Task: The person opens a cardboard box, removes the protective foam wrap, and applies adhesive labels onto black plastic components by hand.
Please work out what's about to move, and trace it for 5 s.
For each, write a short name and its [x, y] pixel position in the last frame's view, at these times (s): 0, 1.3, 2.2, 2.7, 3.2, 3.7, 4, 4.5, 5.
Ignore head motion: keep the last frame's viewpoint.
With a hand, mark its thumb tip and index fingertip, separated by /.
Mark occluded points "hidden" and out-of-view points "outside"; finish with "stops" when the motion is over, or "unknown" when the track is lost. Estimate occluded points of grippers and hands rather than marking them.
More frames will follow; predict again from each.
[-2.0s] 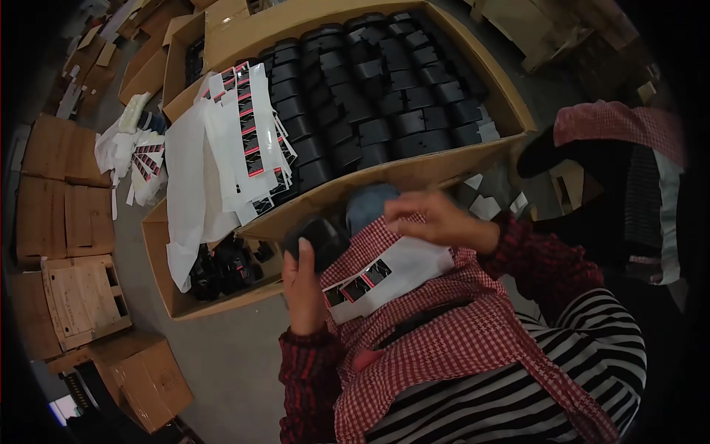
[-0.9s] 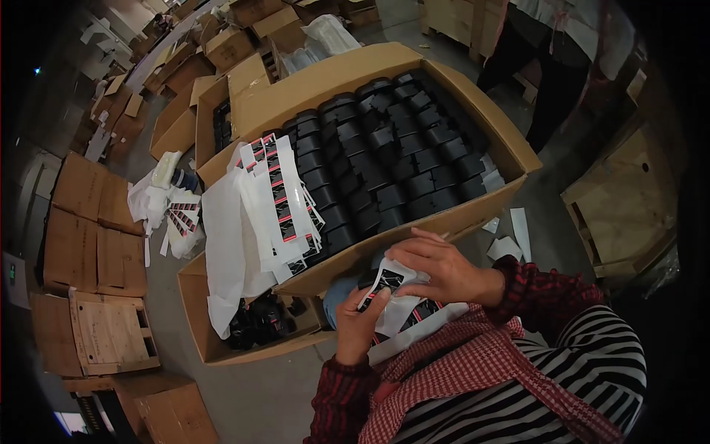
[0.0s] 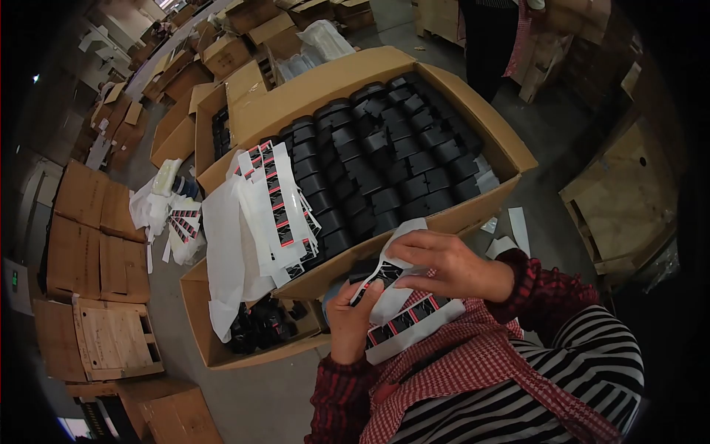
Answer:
black plastic component: [364, 275] hidden hidden [341, 326] [369, 281] [361, 286] stops
black and red label: [386, 273] [383, 280] hidden hidden [366, 286] [356, 292] stops
left hand: [377, 286]/[381, 283] [387, 289]/[386, 288] [388, 314]/[390, 308] [385, 301]/[367, 267] [371, 306]/[318, 269] [363, 307]/[324, 273] stops
right hand: [407, 280]/[393, 252] [399, 281]/[394, 265] [433, 302]/[428, 299] [406, 299]/[399, 290] [383, 273]/[380, 271] [370, 284]/[364, 277] [371, 277]/[366, 272] stops

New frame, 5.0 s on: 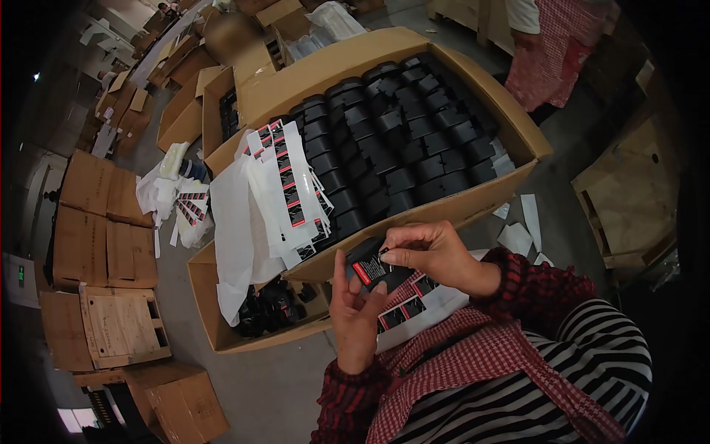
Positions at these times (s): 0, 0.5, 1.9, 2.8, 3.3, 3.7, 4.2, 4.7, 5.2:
black plastic component: [377, 264] [376, 265] [377, 268] [331, 310] hidden hidden hidden hidden hidden
black plastic component: [483, 172] [483, 172] [483, 172] [483, 172] [482, 172] [484, 165] [405, 254] [365, 284] [377, 277]
black and red label: [373, 269] [372, 269] [371, 268] [322, 310] hidden hidden hidden hidden hidden
black and red label: hidden hidden hidden [426, 284] [426, 284] [426, 284] [424, 283] [423, 282] [434, 249]
left hand: [382, 287]/[342, 253] [380, 289]/[343, 254] [366, 272]/[347, 252] [311, 313]/[309, 306] [296, 299]/[289, 295] [333, 278]/[333, 269] [409, 266]/[398, 246] [356, 277]/[361, 270] [378, 279]/[376, 265]
right hand: [388, 258]/[384, 256] [388, 260]/[385, 254] [387, 250]/[385, 218] [405, 241]/[401, 244] [487, 165]/[490, 160] [493, 145]/[481, 147] [410, 241]/[387, 226] [420, 280]/[407, 256] [443, 265]/[432, 247]

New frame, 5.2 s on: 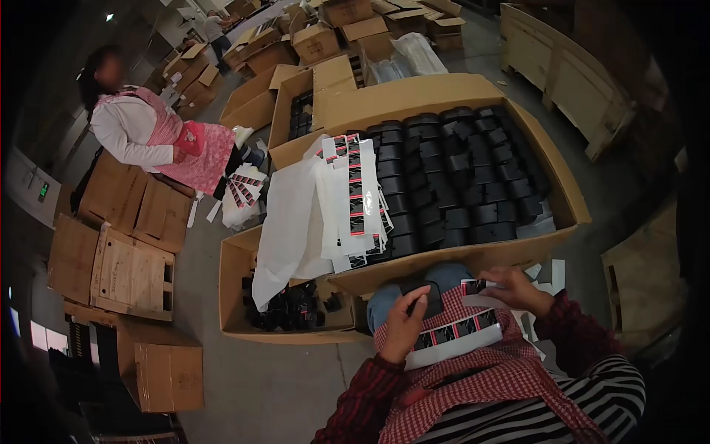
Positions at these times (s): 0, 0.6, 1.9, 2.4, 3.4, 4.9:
black plastic component: [422, 299] [385, 301] hidden hidden hidden [406, 302]
black and red label: [475, 286] [407, 286] [396, 295] [388, 317] [428, 316] [403, 306]
torn piece of white backing paper: [487, 300] [430, 290] [411, 306] [408, 325] [320, 313] [320, 313]
left hand: [424, 299]/[425, 287] [405, 304]/[406, 294] [382, 297]/[395, 299] [365, 308]/[381, 306] [284, 315]/[284, 312] [417, 315]/[382, 282]
right hand: [482, 300]/[477, 282] [419, 300]/[411, 269] [407, 292]/[404, 284] [401, 315]/[396, 315] [431, 314]/[426, 299] [426, 293]/[421, 274]

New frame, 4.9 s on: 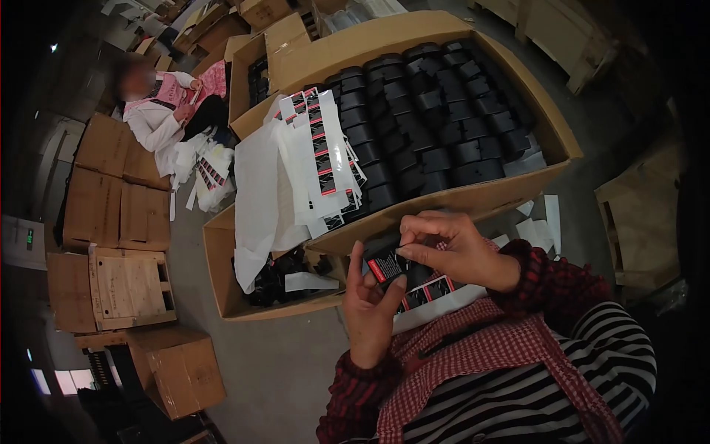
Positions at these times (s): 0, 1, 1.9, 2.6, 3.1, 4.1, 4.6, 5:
black plastic component: hidden hidden hidden hidden hidden [460, 233] [440, 272] [425, 270]
white strip of labels: [436, 301] [436, 301] [436, 301] [436, 301] [436, 301] [436, 301] [436, 301] [455, 289]
black and red label: [386, 268] [387, 265] [390, 265] [391, 258] [362, 273] hidden hidden hidden
black and red label: hidden hidden hidden hidden hidden [495, 263] [487, 267] [482, 270]
left hand: [400, 280]/[357, 246] [402, 280]/[359, 247] [402, 278]/[366, 245] [383, 264]/[370, 239] [371, 273]/[353, 256] [459, 240]/[452, 219] [440, 269]/[438, 258] [414, 261]/[416, 246]
right hand: [406, 255]/[397, 233] [407, 256]/[399, 235] [407, 253]/[404, 231] [407, 240]/[399, 219] [417, 235]/[403, 219] [463, 201]/[440, 198] [433, 241]/[429, 234] [487, 286]/[482, 264]

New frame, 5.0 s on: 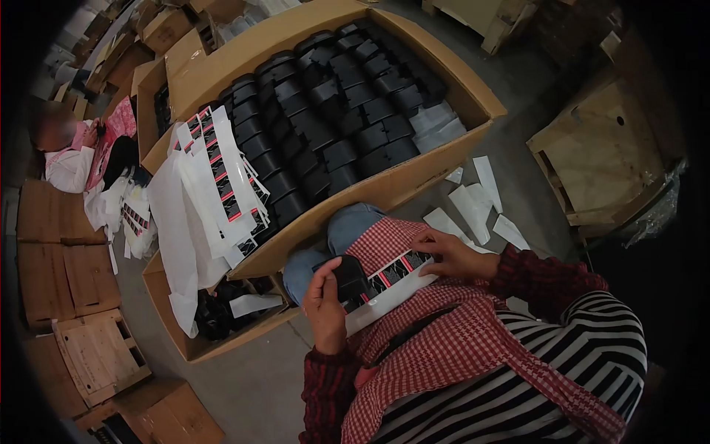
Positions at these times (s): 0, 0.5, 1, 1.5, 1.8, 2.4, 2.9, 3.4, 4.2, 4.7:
black plastic component: [346, 279] [375, 240] [374, 251] [373, 252] [374, 258] hidden hidden hidden hidden [336, 254]
white strip of labels: [388, 286] [389, 281] [394, 282] [393, 282] [392, 294] [393, 305] [393, 305] [394, 303] [392, 315] [383, 324]
black and red label: [415, 259] [407, 248] [401, 246] [398, 245] [400, 249] hidden hidden hidden hidden [371, 243]
left hand: [331, 273]/[330, 256] [404, 260]/[389, 240] [394, 258]/[390, 247] [393, 258]/[390, 243] [391, 259]/[388, 249] [395, 265]/[392, 255] [397, 265]/[393, 256] [395, 261]/[391, 265] [374, 257]/[387, 271] [355, 266]/[341, 246]
right hand: [424, 275]/[412, 254] [416, 263]/[402, 240] [410, 252]/[396, 236] [405, 256]/[396, 245] [404, 258]/[392, 240] [408, 265]/[399, 256] [407, 260]/[400, 249] [406, 255]/[396, 236] [411, 254]/[405, 252] [390, 233]/[391, 228]

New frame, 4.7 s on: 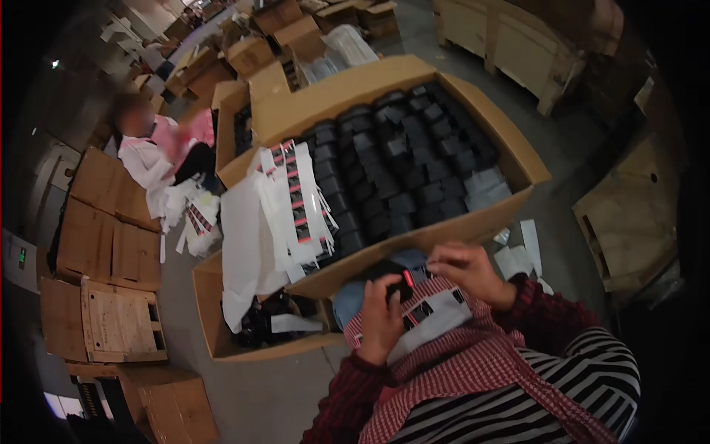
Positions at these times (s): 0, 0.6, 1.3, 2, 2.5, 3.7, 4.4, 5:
black plastic component: [387, 282] [382, 292] [383, 290] [383, 291] [380, 298] [375, 300] hidden hidden
black and red label: [417, 275] [380, 291] [380, 292] [381, 291] [378, 295] [367, 303] hidden hidden
left hand: [400, 294]/[392, 276] [397, 304]/[349, 274] [398, 302]/[353, 276] [398, 303]/[357, 276] [379, 298]/[360, 279] [369, 294]/[356, 279] [293, 325]/[283, 322] [334, 277]/[328, 267]
right hand: [433, 270]/[434, 266] [394, 280]/[393, 282] [394, 282]/[395, 279] [393, 283]/[395, 280] [393, 287]/[393, 275] [382, 285]/[376, 269] [487, 170]/[478, 146] [488, 164]/[477, 150]

